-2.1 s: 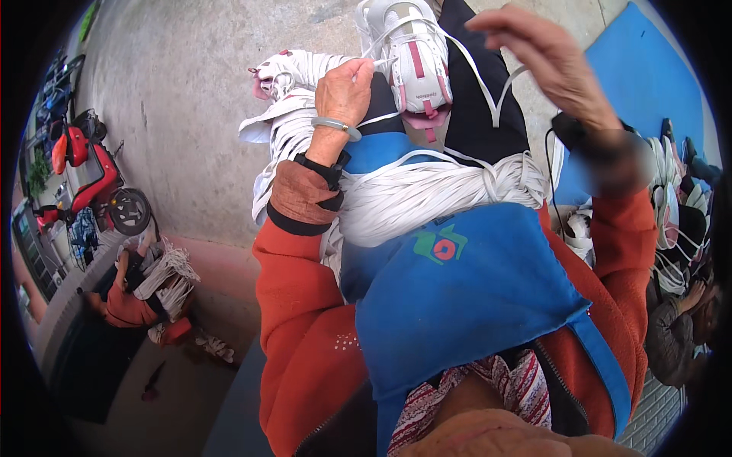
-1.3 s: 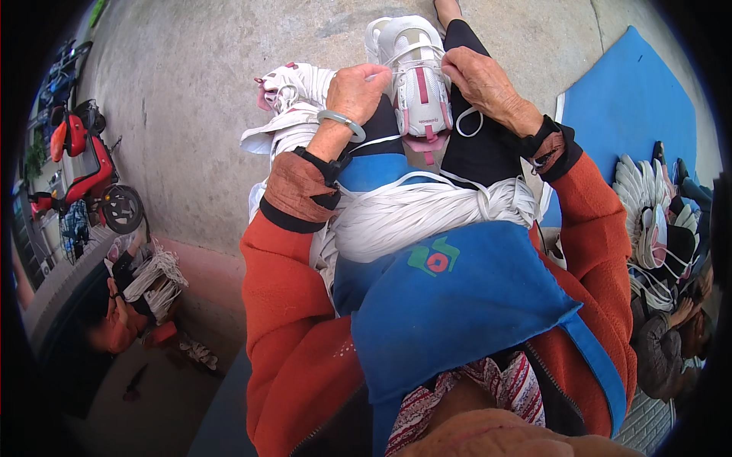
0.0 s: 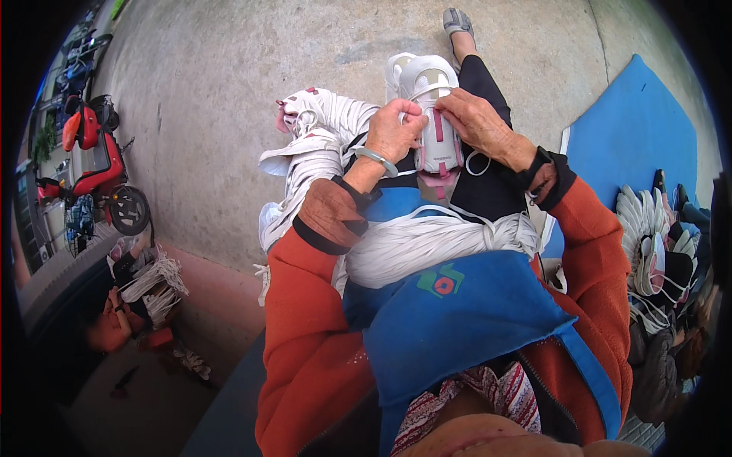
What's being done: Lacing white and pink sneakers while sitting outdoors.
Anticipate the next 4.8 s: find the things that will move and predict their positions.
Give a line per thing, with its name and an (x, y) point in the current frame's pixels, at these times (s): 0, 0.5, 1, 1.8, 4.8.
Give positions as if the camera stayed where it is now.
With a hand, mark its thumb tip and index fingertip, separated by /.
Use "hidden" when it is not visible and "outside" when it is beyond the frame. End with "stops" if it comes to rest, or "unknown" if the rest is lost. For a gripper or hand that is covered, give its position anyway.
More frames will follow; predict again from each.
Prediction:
white and pink sneaker upper: (437, 120) (438, 127) (437, 123) (442, 144) (442, 144)
flat white shoelace: (427, 90) (431, 108) (437, 105) (421, 98) (470, 206)
left hand: (428, 121)/(420, 116) (428, 112)/(428, 100) (426, 112)/(426, 103) (393, 93)/(398, 83) (56, 223)/(52, 201)
right hand: (446, 112)/(443, 105) (444, 113)/(441, 105) (451, 109)/(447, 101) (429, 100)/(411, 84) unknown

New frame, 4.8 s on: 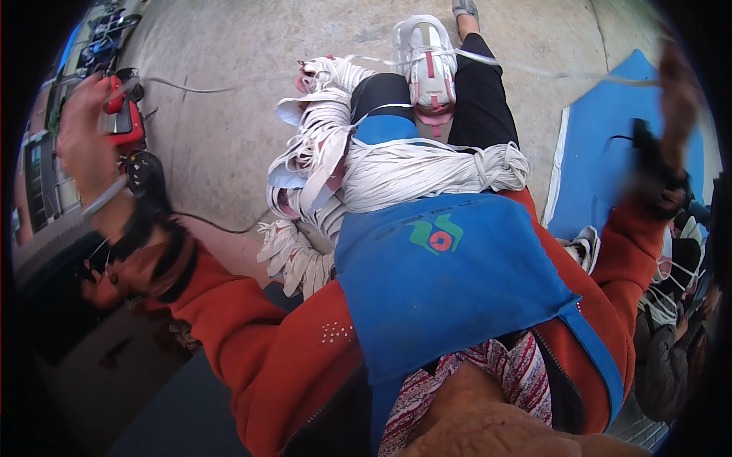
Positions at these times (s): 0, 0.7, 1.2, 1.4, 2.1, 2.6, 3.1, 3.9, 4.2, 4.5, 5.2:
flat white shoelace: (430, 51) (439, 75) (437, 74) (439, 67) (436, 59) (439, 62) (437, 59) (438, 62) (438, 59) stops
left hand: (95, 96)/(97, 80) (413, 77)/(413, 67) (415, 74)/(412, 72) (414, 69)/(409, 67) (406, 70)/(407, 63) (413, 66)/(411, 68) (414, 60)/(409, 62) (417, 59)/(411, 61) (419, 59)/(411, 56) (418, 55)/(411, 63) (422, 53)/(416, 58)

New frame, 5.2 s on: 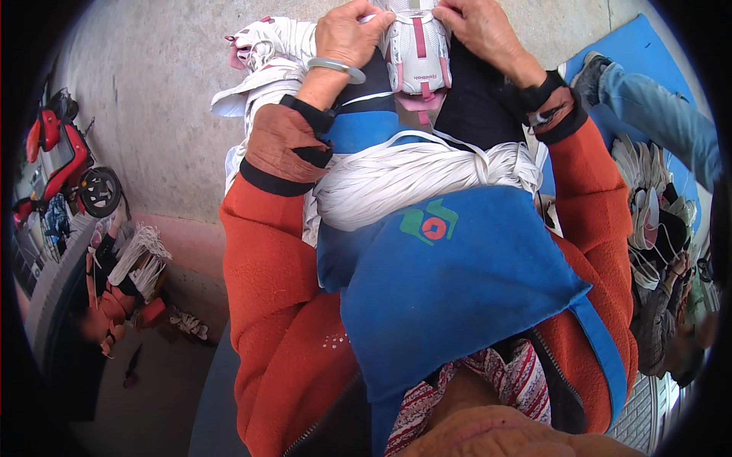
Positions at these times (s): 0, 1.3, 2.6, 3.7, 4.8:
white and pink sneaker upper: (419, 40) (431, 41) (420, 36) (414, 37) (425, 57)
flat white shoelace: (414, 14) (435, 15) (452, 19) (410, 17) (459, 43)
left hand: (395, 12)/(386, 18) (431, 30)/(418, 21) (417, 43)/(407, 13) (389, 30)/(399, 13) (512, 155)/(529, 157)
right hand: (441, 8)/(454, 16) (453, 30)/(451, 19) (434, 69)/(430, 57) (418, 31)/(426, 27) (502, 79)/(478, 110)

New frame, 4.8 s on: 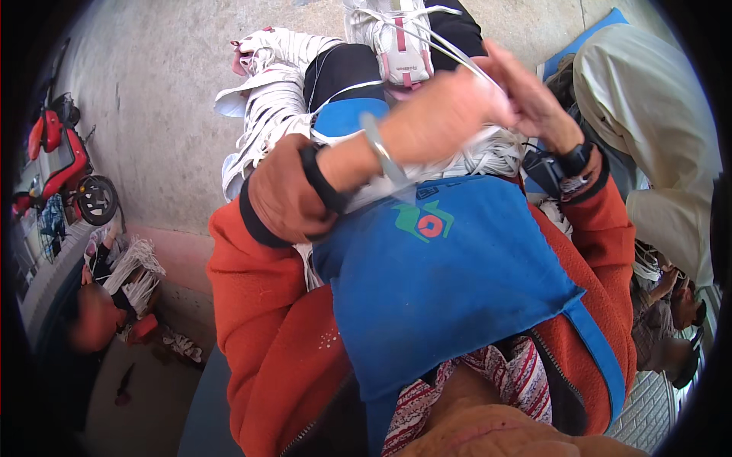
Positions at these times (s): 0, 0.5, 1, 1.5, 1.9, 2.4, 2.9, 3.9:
flat white shoelace: (440, 46) (426, 110) (387, 57) (414, 75) (414, 69) (417, 74) (396, 94) (404, 23)
left hand: (492, 121)/(508, 122) (424, 38)/(454, 60) (396, 58)/(387, 52) (424, 98)/(409, 107) (425, 97)/(408, 111) (454, 101)/(441, 134) (252, 138)/(265, 172) (176, 86)/(186, 66)
right hand: (475, 56)/(458, 89) (470, 246)/(468, 231) (430, 27)/(433, 26) (416, 24)/(423, 25) (419, 14)/(429, 20) (429, 30)/(423, 40) (476, 46)/(471, 65) (528, 22)/(519, 23)

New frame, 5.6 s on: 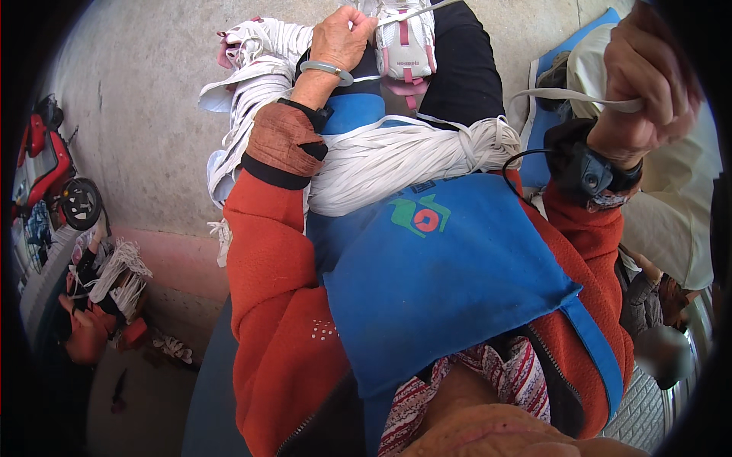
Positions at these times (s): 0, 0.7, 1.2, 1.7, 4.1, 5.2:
flat white shoelace: (403, 15) (398, 24) (408, 21) (407, 25) (429, 5) (406, 5)
left hand: (379, 19)/(361, 25) (361, 10)/(357, 6) (367, 35)/(363, 30) (360, 19)/(354, 21) (174, 5)/outside (374, 15)/(372, 8)

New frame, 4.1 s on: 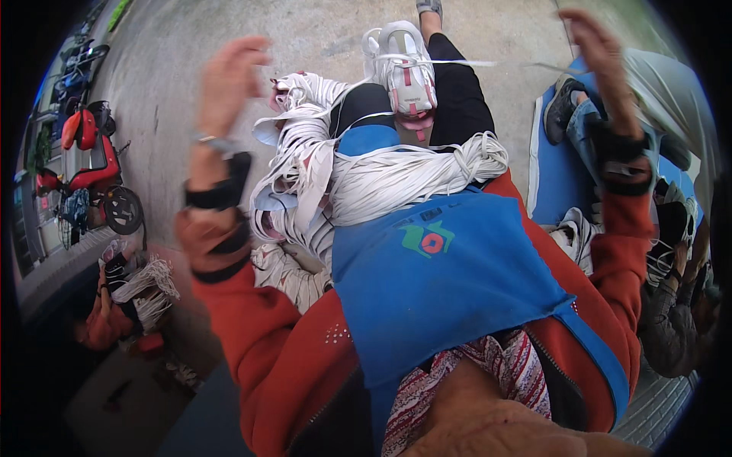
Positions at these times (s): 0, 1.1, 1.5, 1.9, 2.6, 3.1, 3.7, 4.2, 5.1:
left hand: (252, 54)/(263, 42) (386, 75)/(384, 70) (374, 79)/(375, 73) (382, 62)/(376, 57) (403, 67)/(401, 59) (373, 91)/(368, 86) (380, 82)/(385, 82) (386, 76)/(381, 74) (390, 65)/(382, 65)
right hand: (577, 24)/(565, 7) (442, 80)/(433, 72) (463, 84)/(449, 72) (442, 74)/(442, 66) (432, 74)/(436, 71) (451, 62)/(449, 57) (444, 75)/(440, 74) (436, 68)/(437, 67) (433, 67)/(440, 69)

